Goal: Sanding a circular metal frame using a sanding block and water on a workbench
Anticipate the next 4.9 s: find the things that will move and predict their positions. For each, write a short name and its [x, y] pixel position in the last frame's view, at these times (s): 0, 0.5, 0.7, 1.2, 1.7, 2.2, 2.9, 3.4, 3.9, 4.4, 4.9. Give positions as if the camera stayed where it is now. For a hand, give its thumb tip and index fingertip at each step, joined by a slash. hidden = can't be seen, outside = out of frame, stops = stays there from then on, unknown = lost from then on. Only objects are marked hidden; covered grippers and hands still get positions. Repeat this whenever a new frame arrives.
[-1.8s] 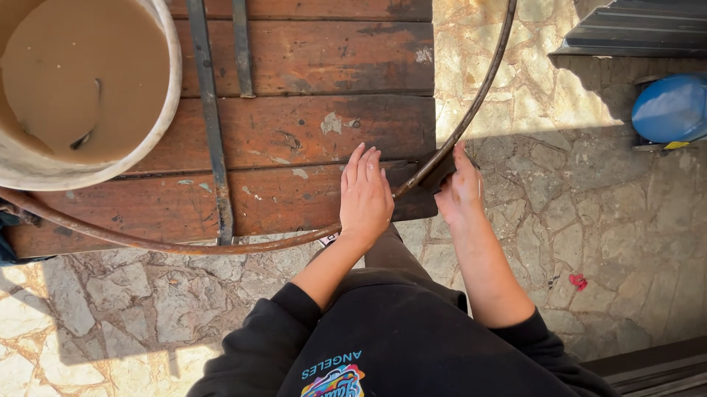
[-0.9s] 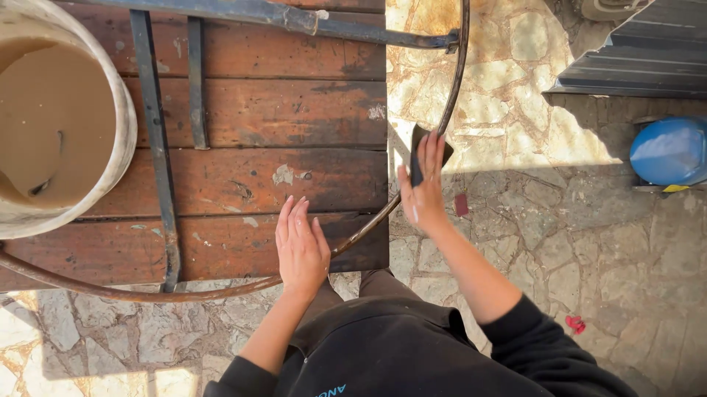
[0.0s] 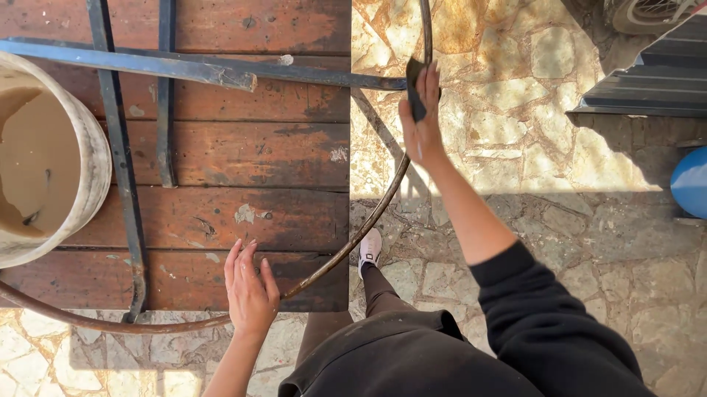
dark sanding pad: [419, 88] [420, 58] [395, 178] [305, 292] [353, 242] [313, 281] [355, 240] [365, 199] [327, 266] [362, 211] [411, 153]
left hand: [262, 262]/[255, 246] [261, 260]/[255, 245] [261, 261]/[252, 245] [237, 271]/[230, 255] [167, 283]/[157, 269] [171, 281]/[157, 267] [173, 282]/[161, 266] [175, 281]/[169, 264] [185, 279]/[177, 264] [184, 278]/[176, 263] [179, 277]/[175, 264]
right hand: [404, 96]/[428, 64] [400, 68]/[434, 33] [371, 206]/[377, 167] [291, 329]/[287, 286] [335, 259]/[347, 224] [288, 303]/[308, 268] [331, 253]/[346, 224] [345, 203]/[382, 180] [358, 259]/[337, 273] [394, 203]/[367, 208] [440, 143]/[428, 139]

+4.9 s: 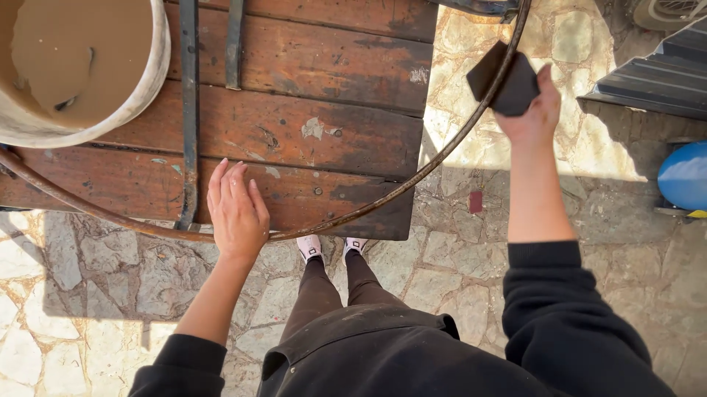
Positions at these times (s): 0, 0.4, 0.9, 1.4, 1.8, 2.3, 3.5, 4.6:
dark sanding pad: [504, 79] [510, 65] [454, 143] [412, 194] [357, 222] [351, 225] [367, 215] [408, 197]
left hand: [250, 183]/[245, 168] [250, 183]/[246, 169] [249, 181]/[245, 169] [254, 186]/[251, 169] [258, 190]/[257, 171] [260, 193]/[260, 174] [256, 189]/[253, 170] [252, 188]/[244, 165]
right hand: [547, 65]/[522, 67] [551, 52]/[522, 59] [491, 134]/[469, 130] [449, 187]/[431, 187] [390, 212]/[371, 210] [380, 215]/[368, 211] [344, 229]/[354, 197] [384, 211]/[401, 182]

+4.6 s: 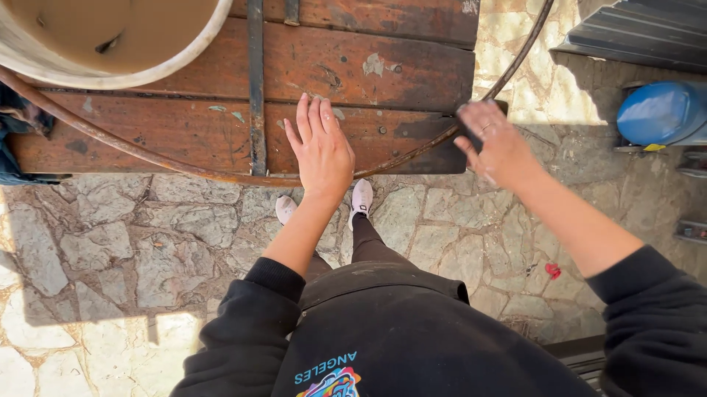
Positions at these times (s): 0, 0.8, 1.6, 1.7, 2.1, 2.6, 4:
dark sanding pad: [476, 126] [416, 171] [402, 175] [462, 136] [413, 159] [455, 130] [406, 163]
right hand: [455, 142]/[464, 113] [393, 193]/[405, 154] [376, 201]/[390, 165] [440, 147]/[461, 112] [380, 179]/[394, 155] [431, 139]/[451, 139] [390, 165]/[399, 167]

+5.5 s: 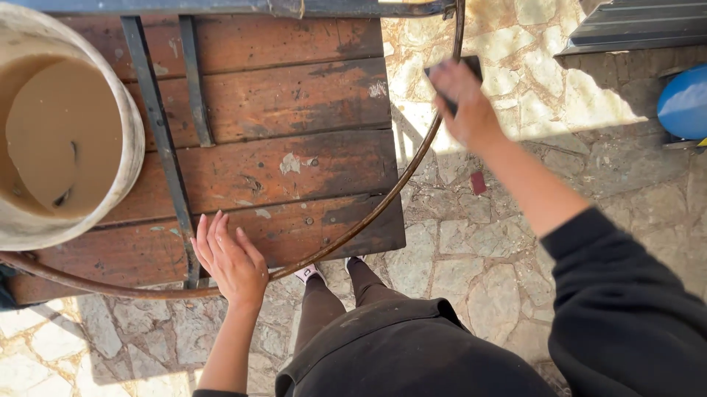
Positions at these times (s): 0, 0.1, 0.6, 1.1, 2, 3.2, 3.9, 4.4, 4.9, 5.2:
dark sanding pad: [454, 83] [426, 170] [466, 53] [456, 84] [444, 113] [419, 192] [377, 215] [363, 234] [335, 264] [313, 275]
left hand: [238, 231]/[227, 215] [238, 231]/[227, 215] [238, 229]/[230, 214] [240, 229]/[234, 215] [242, 229]/[233, 216] [246, 230]/[239, 219] [249, 228]/[241, 217] [253, 230]/[242, 217] [263, 235]/[258, 219] [263, 235]/[259, 220]
right hand: [436, 97]/[432, 73] [400, 189]/[391, 166] [468, 50]/[456, 47] [494, 80]/[465, 63] [478, 103]/[448, 88] [448, 184]/[424, 177] [398, 199]/[382, 197] [390, 220]/[375, 217] [322, 279]/[307, 281] [299, 272]/[336, 251]

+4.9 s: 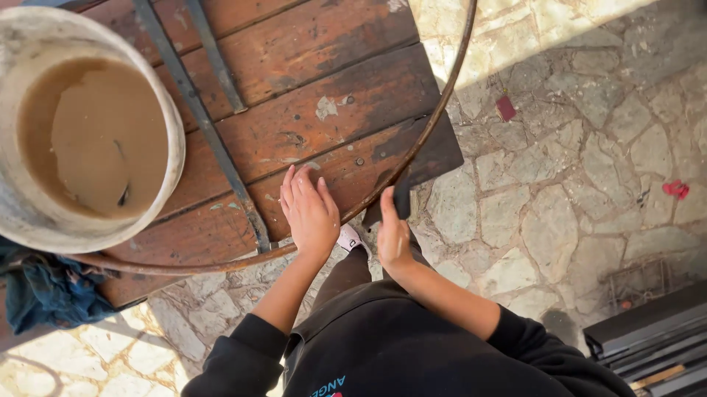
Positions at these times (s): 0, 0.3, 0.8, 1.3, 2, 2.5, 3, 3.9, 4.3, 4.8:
dark sanding pad: [399, 194] [384, 201] [400, 163] [397, 162] [446, 110] [424, 139] [408, 138] [390, 165] [354, 211] [389, 185]
left hand: [320, 183]/[311, 170] [321, 182]/[313, 169] [322, 182]/[312, 166] [314, 186]/[304, 170] [308, 186]/[288, 169] [308, 190]/[282, 173] [310, 189]/[287, 173] [318, 191]/[294, 173] stops
right hand: [391, 210]/[374, 219] [370, 202]/[401, 173] [387, 168]/[424, 142] [384, 167]/[425, 143] [430, 123]/[433, 98] [408, 146]/[452, 134] [394, 149]/[446, 146] [375, 174]/[422, 176] [343, 221]/[367, 223] [380, 192]/[385, 161]

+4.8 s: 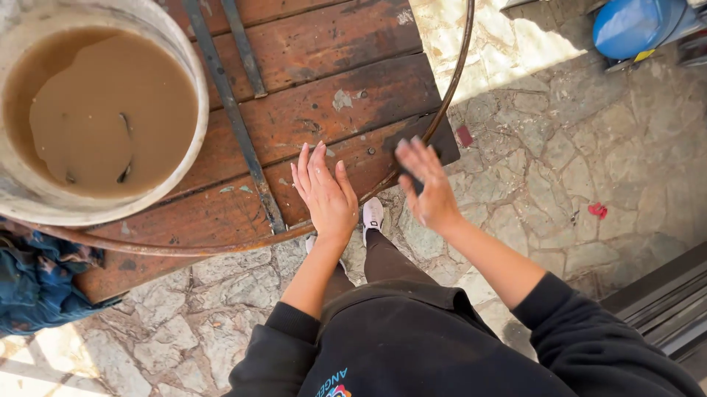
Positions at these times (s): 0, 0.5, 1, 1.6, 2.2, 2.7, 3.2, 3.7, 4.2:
dark sanding pad: [409, 165] [433, 137] [428, 148] [410, 176] [410, 180] [409, 168] [467, 78] [308, 52] [42, 137]
left hand: [342, 165]/[325, 148] [348, 168]/[335, 150] [350, 166]/[337, 149] [352, 165]/[339, 149] [339, 167]/[329, 151] [327, 165]/[319, 150] [322, 168]/[314, 153] [323, 184]/[310, 169] [125, 318]/[99, 312]
right hand: [402, 171]/[404, 144] [462, 134]/[433, 127] [452, 146]/[428, 137] [435, 159]/[409, 152] [411, 161]/[411, 153] [401, 166]/[423, 148] [484, 39]/[479, 53] outside/[276, 12] [97, 161]/[69, 90]

